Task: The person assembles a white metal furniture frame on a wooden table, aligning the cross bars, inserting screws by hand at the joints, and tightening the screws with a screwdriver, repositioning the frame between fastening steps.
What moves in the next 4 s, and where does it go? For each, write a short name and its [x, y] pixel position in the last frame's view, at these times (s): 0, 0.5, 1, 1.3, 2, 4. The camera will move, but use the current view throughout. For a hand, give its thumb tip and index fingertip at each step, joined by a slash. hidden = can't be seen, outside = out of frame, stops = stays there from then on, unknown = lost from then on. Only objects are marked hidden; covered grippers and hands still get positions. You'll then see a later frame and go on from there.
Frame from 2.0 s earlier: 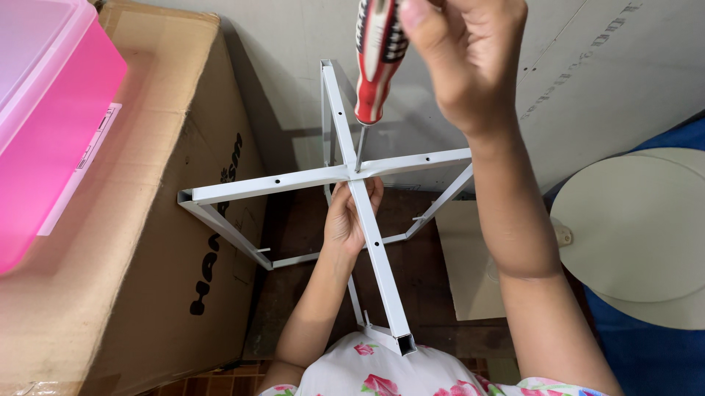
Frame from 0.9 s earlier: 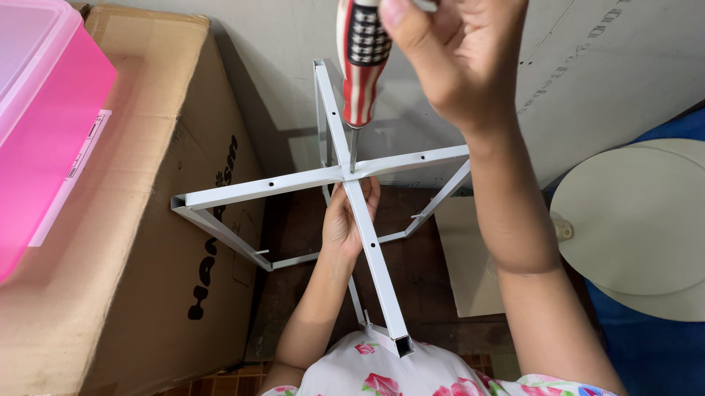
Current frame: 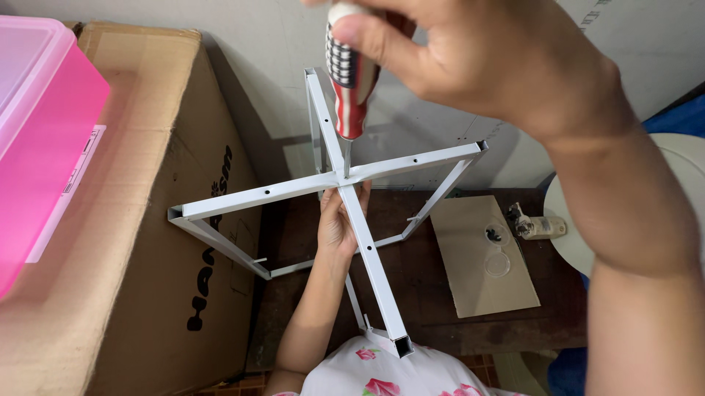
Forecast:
stars-and-stripes screwdriver: [351, 82] [357, 87] [355, 90] [355, 94] [358, 99] hidden
right hand: [356, 27]/[353, 25] [319, 40]/[383, 27] [335, 53]/[307, 20] [332, 52]/[323, 23] [343, 56]/[340, 30] unknown

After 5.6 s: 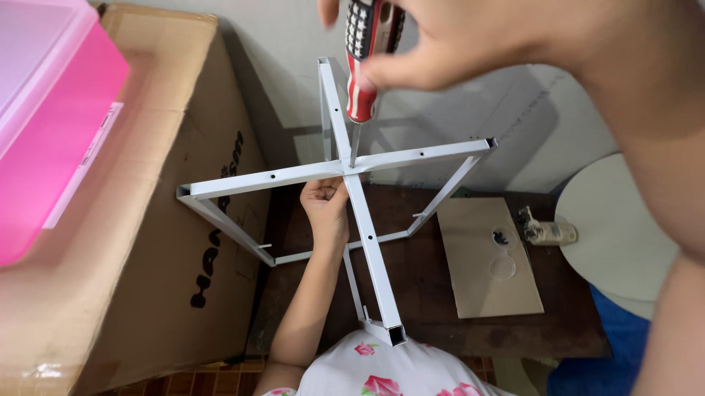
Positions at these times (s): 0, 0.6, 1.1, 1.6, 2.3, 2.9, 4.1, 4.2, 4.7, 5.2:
stars-and-stripes screwdriver: [365, 68] [351, 96] [347, 86] [357, 78] [339, 85] [361, 77] [538, 209] [534, 247] [446, 349] [448, 337]
left hand: [351, 177]/[344, 170] [352, 169]/[342, 163] [351, 169]/[342, 170] [349, 170]/[342, 169] [348, 175]/[341, 177] [346, 175]/[340, 176] [348, 175]/[355, 175] [347, 175]/[357, 176] [341, 239]/[377, 237] [393, 341]/[395, 338]
right hand: [353, 69]/[355, 34] [373, 47]/[364, 68] [364, 79]/[369, 46] [360, 81]/[382, 39] [358, 18]/[326, 31] [422, 7]/[347, 41] [635, 241]/[658, 201] [625, 278]/[639, 240] [488, 343]/[479, 329] [484, 330]/[480, 316]

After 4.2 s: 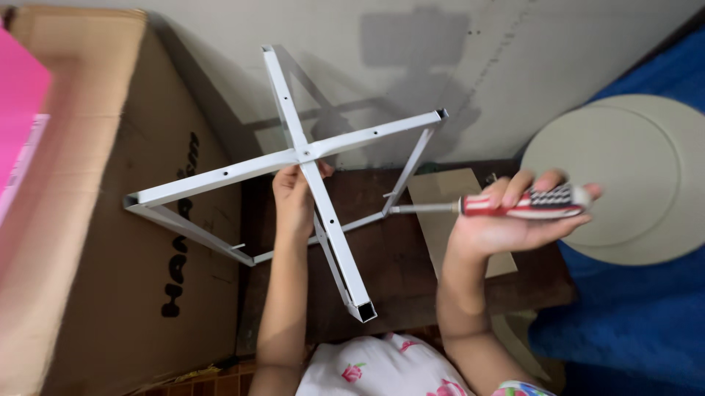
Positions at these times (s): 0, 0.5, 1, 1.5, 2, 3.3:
white metal furniture frame: [306, 156] [316, 158] [321, 166] [293, 161] [276, 166] [320, 155]
stars-and-stripes screwdriver: [501, 206] [441, 322] [440, 310] [463, 293] [504, 274] [509, 248]
left hand: [310, 163]/[321, 163] [312, 228]/[350, 221] [385, 322]/[386, 318] [365, 327]/[366, 317] [348, 337]/[350, 318] [380, 301]/[372, 295]
right hand: [587, 221]/[595, 181] [480, 309]/[470, 297] [474, 297]/[468, 284] [489, 280]/[491, 274] [526, 262]/[534, 254] [510, 241]/[536, 231]

